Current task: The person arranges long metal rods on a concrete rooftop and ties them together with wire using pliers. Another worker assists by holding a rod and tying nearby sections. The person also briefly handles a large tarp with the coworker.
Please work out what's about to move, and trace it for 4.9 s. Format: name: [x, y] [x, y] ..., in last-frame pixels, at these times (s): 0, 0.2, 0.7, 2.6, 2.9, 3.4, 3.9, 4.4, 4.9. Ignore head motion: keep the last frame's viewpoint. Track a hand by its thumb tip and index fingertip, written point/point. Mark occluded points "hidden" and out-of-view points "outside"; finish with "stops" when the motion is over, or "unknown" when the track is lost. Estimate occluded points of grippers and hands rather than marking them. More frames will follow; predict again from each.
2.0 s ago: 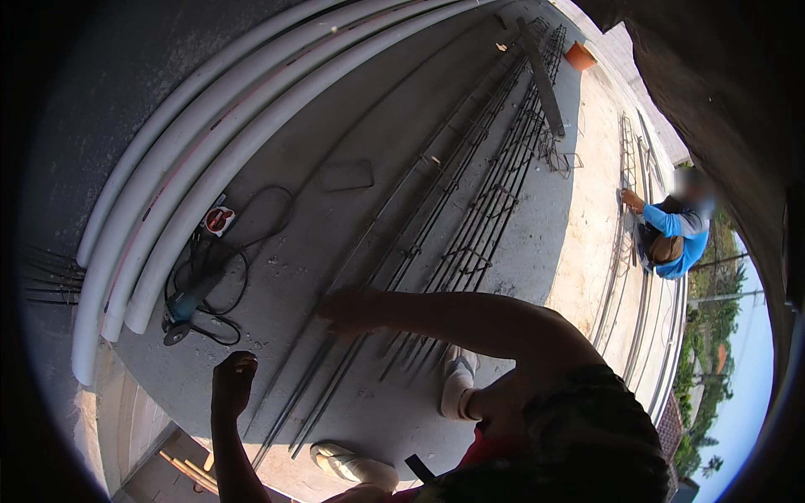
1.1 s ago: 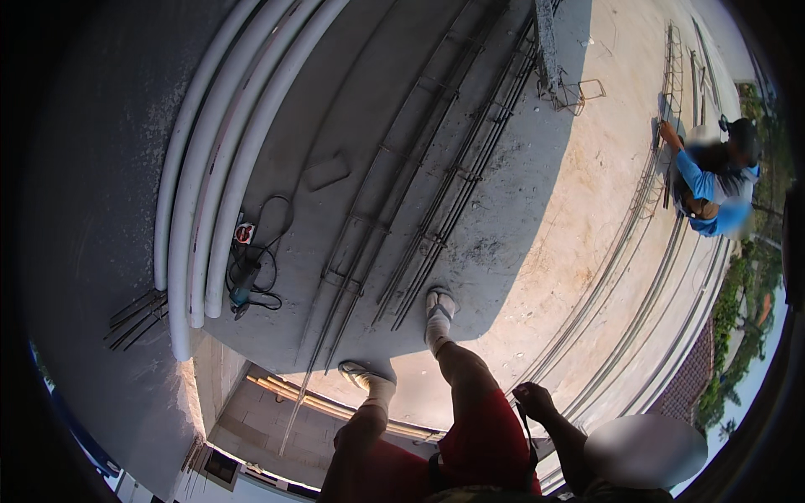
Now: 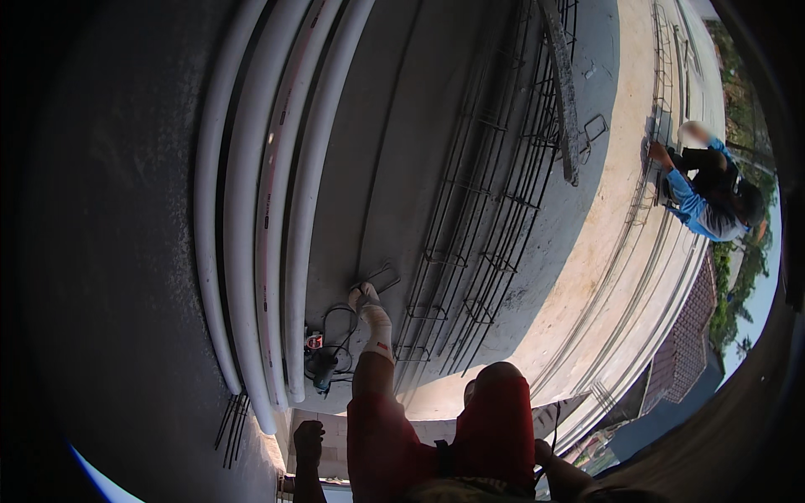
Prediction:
cement-crusted wooden plank: [561, 78] [561, 78] [561, 78] outside [690, 18] [740, 72] [733, 142] [732, 214] [742, 135]
left hand: [317, 427]/[319, 425] [302, 410]/[305, 408] [254, 252]/[258, 255] unknown
right hand: [518, 456]/[520, 450] [511, 442]/[513, 438] [488, 249]/[489, 255] [609, 45]/[630, 47] [646, 67]/[663, 70] [702, 107]/[721, 113] [698, 166]/[723, 173] [730, 191]/[740, 206] [757, 120]/[767, 132]

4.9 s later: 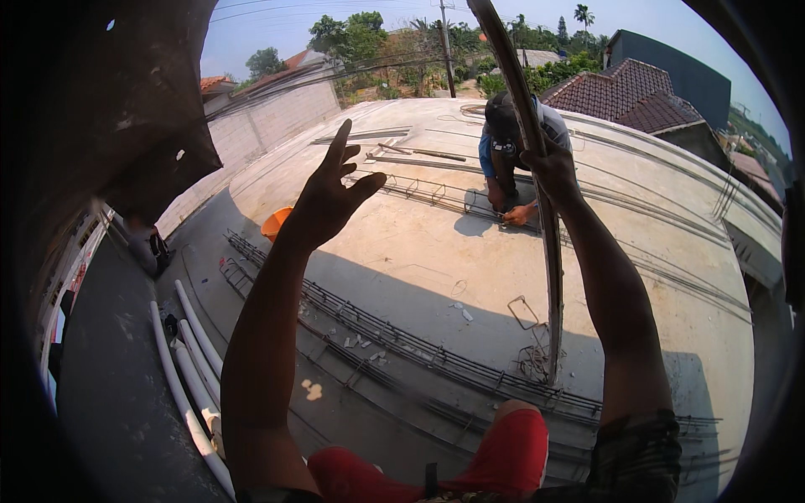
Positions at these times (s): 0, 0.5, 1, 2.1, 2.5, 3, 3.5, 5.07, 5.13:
cement-crusted wooden plank: [538, 170] [537, 222] [474, 160] [458, 98] [455, 99] [459, 101] [480, 99] [457, 209] [453, 214]
left hand: [382, 179]/[348, 126] [267, 284]/[244, 246] [281, 318]/[256, 282] [359, 257]/[343, 214] [396, 300]/[384, 254] [356, 411]/[348, 409] [359, 403]/[351, 397] [382, 327]/[379, 309] [383, 301]/[380, 284]
right hand: [525, 153]/[528, 128] [510, 87]/[517, 89] [460, 113]/[462, 114] [453, 145]/[453, 150] [449, 146]/[451, 151] [453, 143]/[452, 144] [471, 143]/[473, 142] [451, 145]/[453, 146] [445, 145]/[446, 145]

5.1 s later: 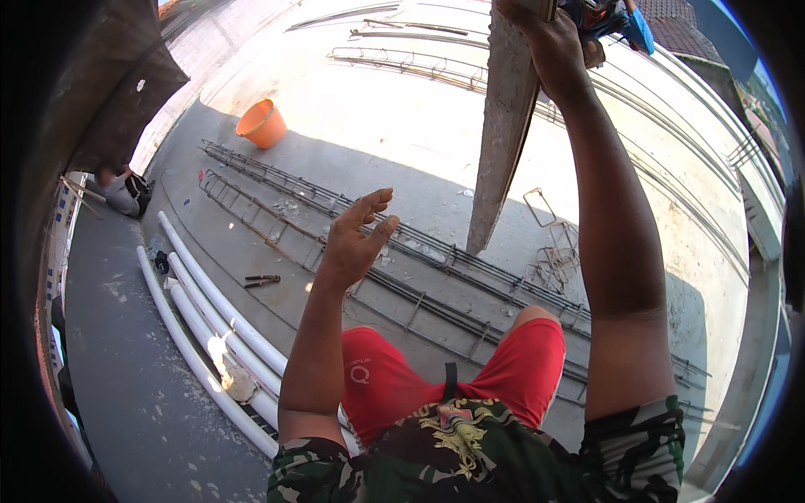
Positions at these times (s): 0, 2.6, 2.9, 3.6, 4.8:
cement-crusted wooden plank: [508, 101] hidden [485, 96] outside [341, 65]
left hand: [396, 220]/[389, 192] [361, 321]/[364, 322] [289, 296]/[291, 300] [220, 71]/[229, 62] outside

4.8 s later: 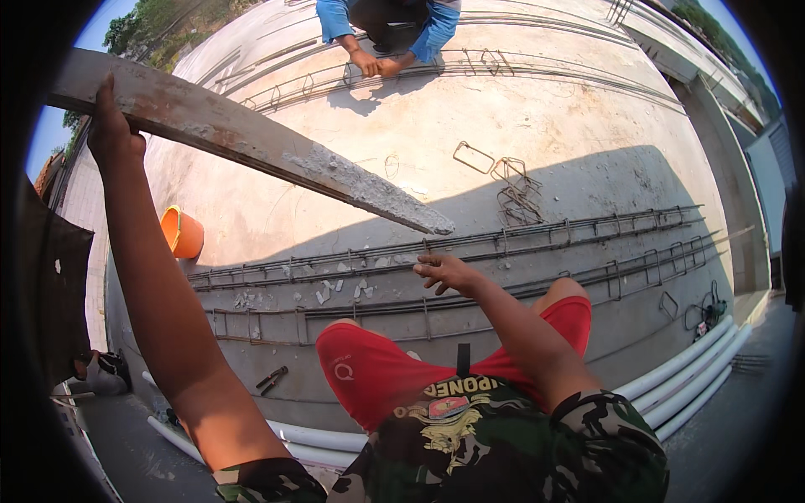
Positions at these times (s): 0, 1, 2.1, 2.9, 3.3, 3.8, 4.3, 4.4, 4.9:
cement-crusted wooden plank: [226, 130] [438, 157] [585, 111] hidden hidden hidden hidden hidden hidden
thin piece of tie wire: hidden hidden [481, 218] [197, 181] [77, 180] hidden hidden hidden outside
left hand: [117, 72]/[118, 79] [262, 167]/[271, 171] [457, 237]/[450, 239] [176, 324]/[178, 314] [90, 210]/[97, 196] unknown
right hand: [420, 265]/[425, 259] [589, 171]/[572, 159] unknown

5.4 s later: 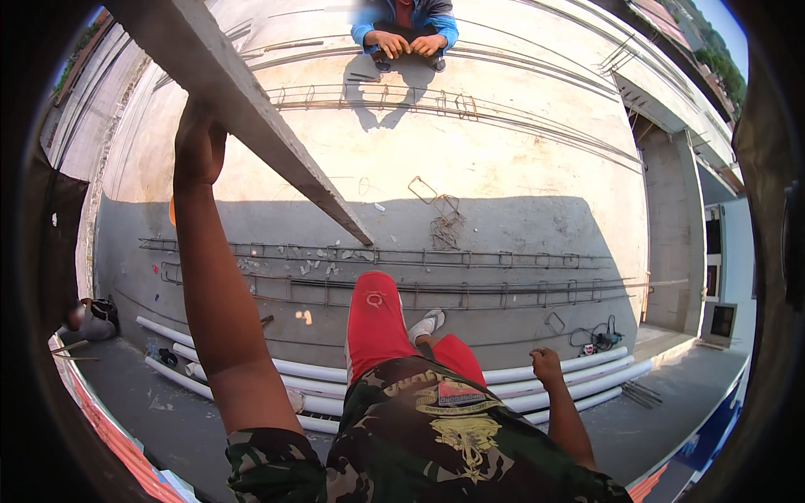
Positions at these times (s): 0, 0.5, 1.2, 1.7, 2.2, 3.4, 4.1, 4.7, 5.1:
cement-crusted wooden plank: [233, 101] [229, 62] [152, 51] [185, 32] [178, 40] [289, 67] [233, 96] [254, 45] outside
left hand: [204, 92]/[219, 75] [259, 53]/[198, 56] [259, 64]/[213, 67] [303, 46]/[244, 51] [294, 48]/[238, 51] [274, 47]/[237, 66] [265, 86]/[237, 114] [277, 33]/[248, 58] unknown
right hand: [534, 353]/[531, 355] [508, 221]/[505, 224] [391, 0]/[387, 7] unknown

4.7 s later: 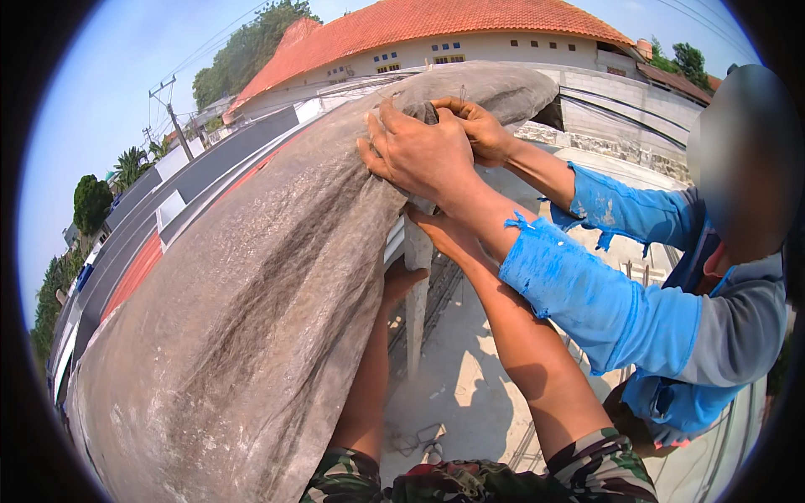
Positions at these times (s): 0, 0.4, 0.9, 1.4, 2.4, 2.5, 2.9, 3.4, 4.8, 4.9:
cement-crusted wooden plank: [418, 258] [426, 273] [425, 262] [419, 261] [421, 272] [420, 273] [419, 278] [420, 283] [420, 291] [420, 291]
large brown tarp: [239, 314] [239, 314] [206, 328] [198, 335] [203, 345] [203, 346] [199, 353] [203, 353] stops
thin piece of tie wire: hidden hidden hidden [407, 68] [459, 229] [460, 228] [457, 218] [451, 228] [442, 211] [438, 212]
left hand: [422, 272]/[417, 257] [410, 185]/[380, 115] [443, 94]/[439, 93] [393, 85]/[395, 96] [441, 119]/[442, 118] [439, 118]/[435, 116] [424, 88]/[418, 104] [450, 131]/[447, 110] [434, 94]/[454, 91] [424, 95]/[444, 95]
right hand: [409, 223]/[421, 207] [415, 207]/[435, 184] [422, 213]/[449, 198] [434, 198]/[434, 191] [441, 220]/[443, 244] [441, 218]/[444, 243] [443, 217]/[441, 236] [437, 231]/[434, 242] [440, 235]/[436, 249] [439, 239]/[434, 247]

